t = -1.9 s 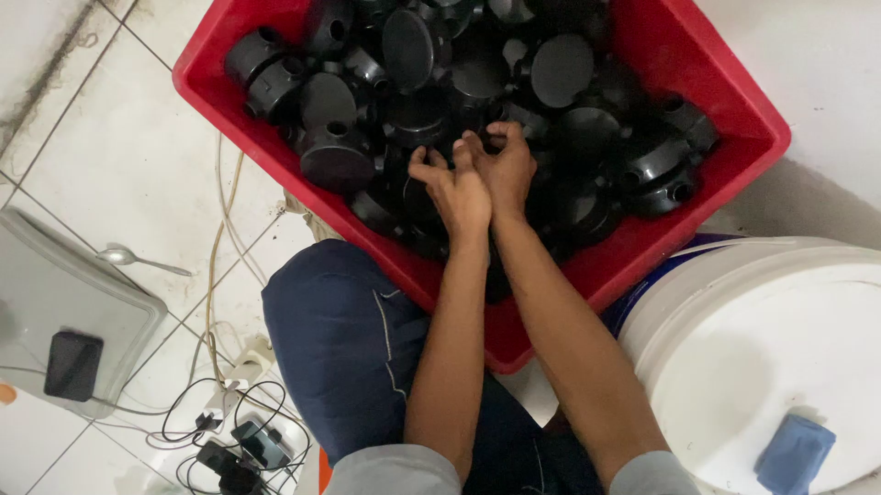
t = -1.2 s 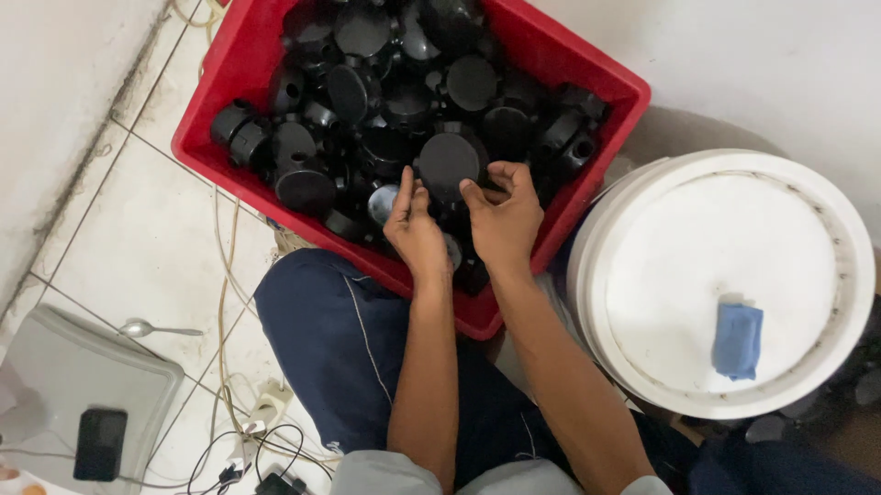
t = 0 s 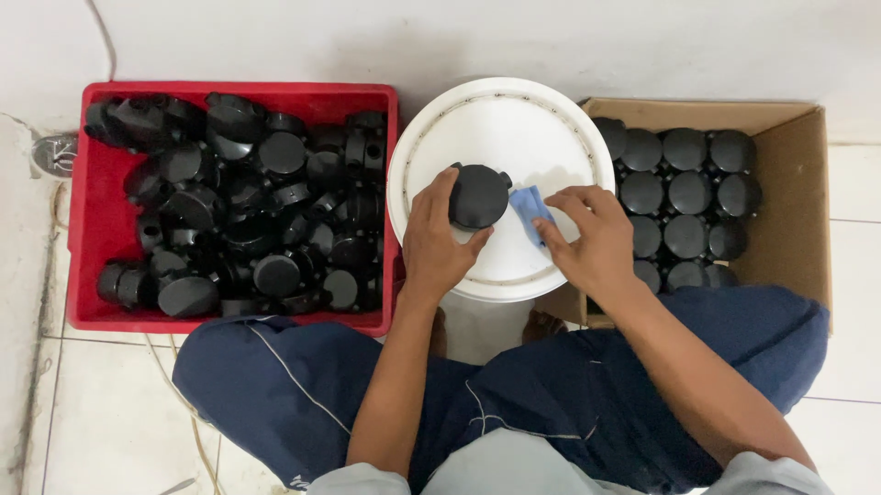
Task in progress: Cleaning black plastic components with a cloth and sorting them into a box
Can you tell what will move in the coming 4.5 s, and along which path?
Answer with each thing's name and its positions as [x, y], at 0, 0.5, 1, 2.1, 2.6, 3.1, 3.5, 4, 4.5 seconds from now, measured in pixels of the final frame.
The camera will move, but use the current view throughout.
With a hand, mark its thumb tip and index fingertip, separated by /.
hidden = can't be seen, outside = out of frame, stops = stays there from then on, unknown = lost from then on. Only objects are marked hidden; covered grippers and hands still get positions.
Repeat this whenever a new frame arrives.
black round plastic junction box: [478, 195] [476, 197] [476, 197] [476, 197] [472, 197] [498, 210] stops
small blue cloth: [531, 214] [545, 201] [531, 227] [526, 237] [508, 202] [516, 214] [507, 186] [507, 182] [501, 182]
left hand: [489, 228]/[456, 170] [512, 230]/[488, 197] [531, 224]/[520, 213] [525, 232]/[517, 227] [488, 232]/[437, 170] [507, 254]/[475, 185] [501, 253]/[470, 182] [499, 254]/[459, 173] [498, 254]/[453, 170]
right hand: [538, 218]/[548, 201] [545, 211]/[554, 202] [542, 234]/[539, 230] [553, 238]/[542, 239] [512, 213]/[508, 201] [511, 231]/[506, 215] [506, 201]/[500, 186] [508, 196]/[498, 181] [502, 193]/[493, 181]

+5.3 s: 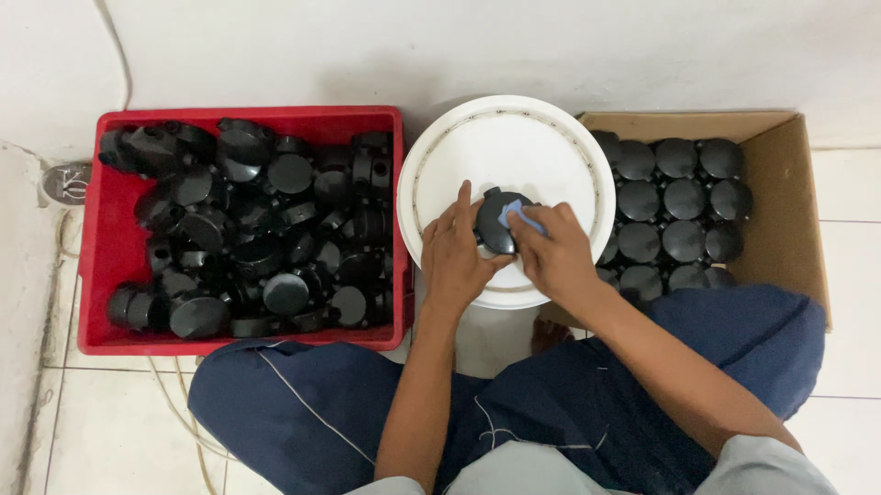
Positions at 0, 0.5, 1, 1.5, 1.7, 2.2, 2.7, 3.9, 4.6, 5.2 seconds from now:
small blue cloth: [516, 214] [513, 196] [534, 206] [520, 240] [525, 199] [510, 242] [507, 215] [535, 239] [541, 256] [549, 222]
left hand: [510, 261]/[464, 183] [510, 261]/[466, 182] [510, 258]/[466, 183] [508, 259]/[464, 182] [509, 260]/[464, 181] [505, 260]/[465, 181] [507, 259]/[463, 182] [529, 256]/[501, 211] [535, 256]/[527, 241] [532, 253]/[486, 189]
right hand: [517, 233]/[508, 221] [516, 208]/[507, 196] [536, 219]/[528, 205] [524, 258]/[513, 246] [527, 210]/[519, 198] [513, 263]/[503, 253] [509, 234]/[499, 222] [539, 256]/[526, 245] [532, 259]/[540, 249] [555, 229]/[548, 226]

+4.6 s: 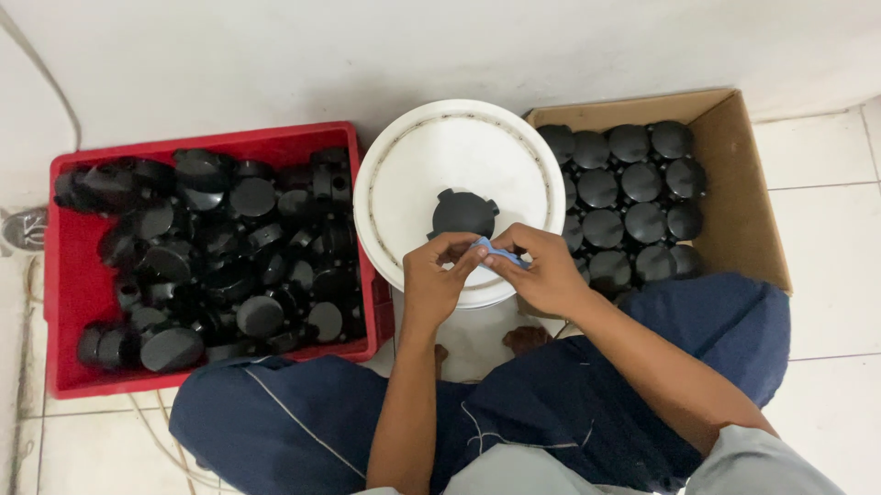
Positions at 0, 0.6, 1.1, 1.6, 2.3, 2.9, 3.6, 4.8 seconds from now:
small blue cloth: [494, 252] [499, 218] [491, 214] [494, 213] [492, 217] [497, 204] [492, 221] [516, 211]
left hand: [489, 252]/[480, 239] [485, 250]/[434, 192] [484, 259]/[441, 200] [484, 257]/[442, 200] [481, 257]/[444, 201] [480, 258]/[443, 203] [474, 256]/[430, 197] [486, 256]/[451, 197]
right hand: [485, 256]/[492, 245] [507, 224]/[500, 222] [489, 219]/[487, 219] [497, 216]/[490, 216] [493, 223]/[488, 219] [496, 204]/[495, 199] [492, 228]/[487, 222] [516, 216]/[511, 209]

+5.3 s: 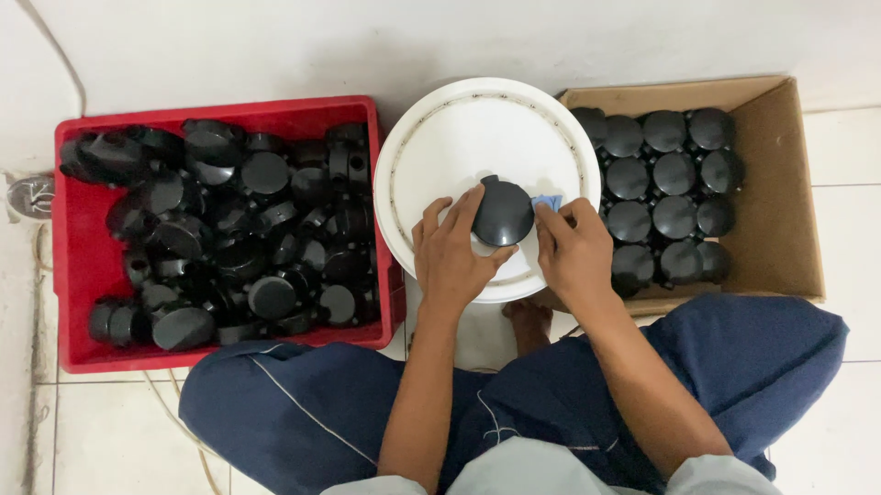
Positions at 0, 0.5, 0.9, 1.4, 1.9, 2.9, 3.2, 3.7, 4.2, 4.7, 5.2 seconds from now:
black round plastic junction box: [501, 213] [495, 224] [497, 221] [495, 220] [495, 218] [501, 210] [500, 204] [501, 214] [501, 214] [496, 216] [490, 230]
small blue cloth: [548, 205] [558, 217] [537, 202] [539, 203] [550, 216] [541, 189] [546, 180] [534, 203] [535, 193] [553, 216] [513, 216]
left hand: [512, 249]/[480, 188] [480, 257]/[497, 202] [505, 247]/[508, 206] [505, 246]/[501, 204] [497, 250]/[504, 209] [496, 244]/[516, 211] [501, 236]/[511, 200] [513, 241]/[504, 192] [512, 238]/[501, 189] [502, 232]/[481, 192] [495, 243]/[488, 202]
right hand: [545, 219]/[537, 209] [566, 217]/[559, 209] [534, 204]/[534, 198] [534, 204]/[536, 197] [548, 217]/[548, 210] [534, 188]/[532, 185] [540, 180]/[540, 171] [529, 205]/[527, 200] [532, 191]/[530, 186] [550, 211]/[561, 198] [514, 215]/[511, 212]

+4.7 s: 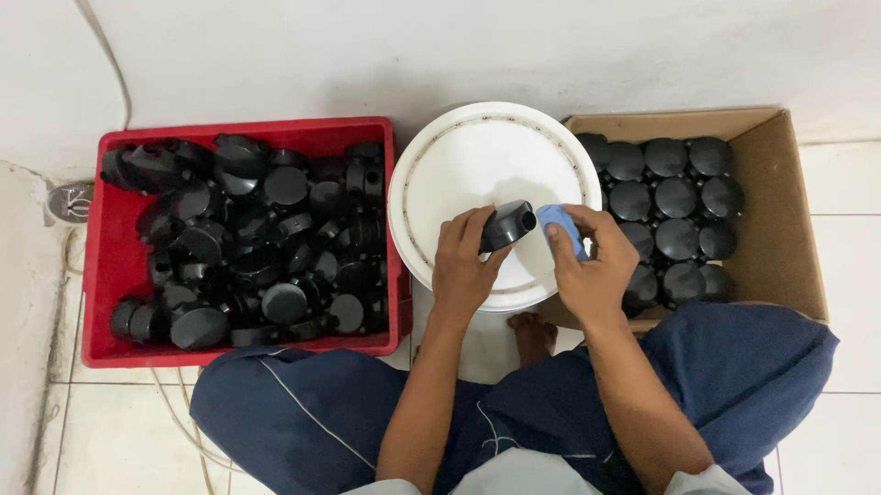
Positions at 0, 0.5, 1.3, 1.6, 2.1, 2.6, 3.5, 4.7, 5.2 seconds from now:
small blue cloth: [557, 227] [520, 225] [525, 245] [531, 234] [537, 238] [535, 239] [526, 230] [544, 247] [539, 251]
left hand: [509, 243]/[491, 205] [502, 254]/[497, 214] [499, 254]/[498, 215] [506, 248]/[499, 211] [506, 249]/[501, 211] [505, 247]/[502, 208] [505, 243]/[497, 205] [501, 241]/[509, 220] [500, 243]/[502, 217]
right hand: [555, 222]/[565, 210] [521, 224]/[518, 221] [521, 242]/[521, 237] [528, 231]/[529, 226] [531, 236]/[532, 231] [530, 238]/[530, 233] [524, 232]/[523, 225] [534, 246]/[541, 239] [527, 250]/[529, 248]

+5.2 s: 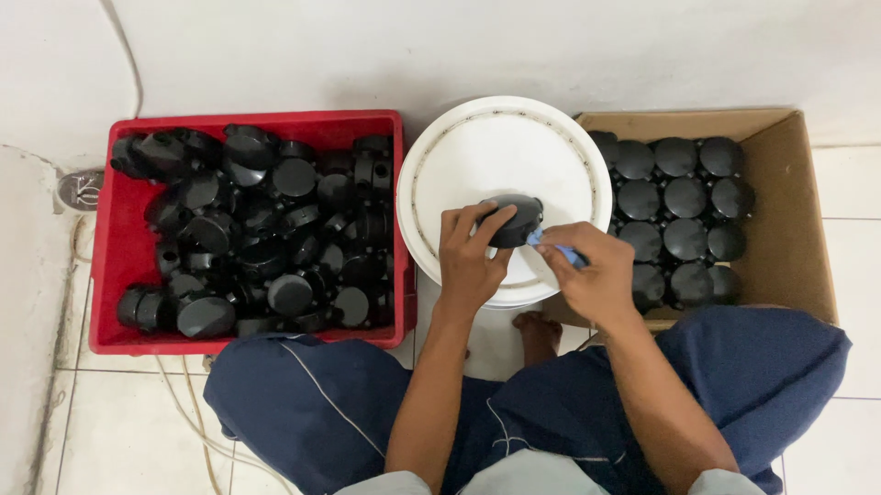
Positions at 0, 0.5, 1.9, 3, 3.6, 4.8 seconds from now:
small blue cloth: [551, 245] [577, 227] [586, 226] [530, 189] [503, 192] [508, 219]
left hand: [510, 237]/[513, 210] [513, 243]/[520, 204] [514, 240]/[496, 196] [532, 249]/[497, 195] [519, 247]/[491, 199] [513, 240]/[491, 199]
right hand: [538, 243]/[540, 241] [569, 224]/[568, 213] [576, 223]/[582, 206] [534, 197]/[534, 192] [505, 203]/[502, 199] [510, 228]/[505, 225]

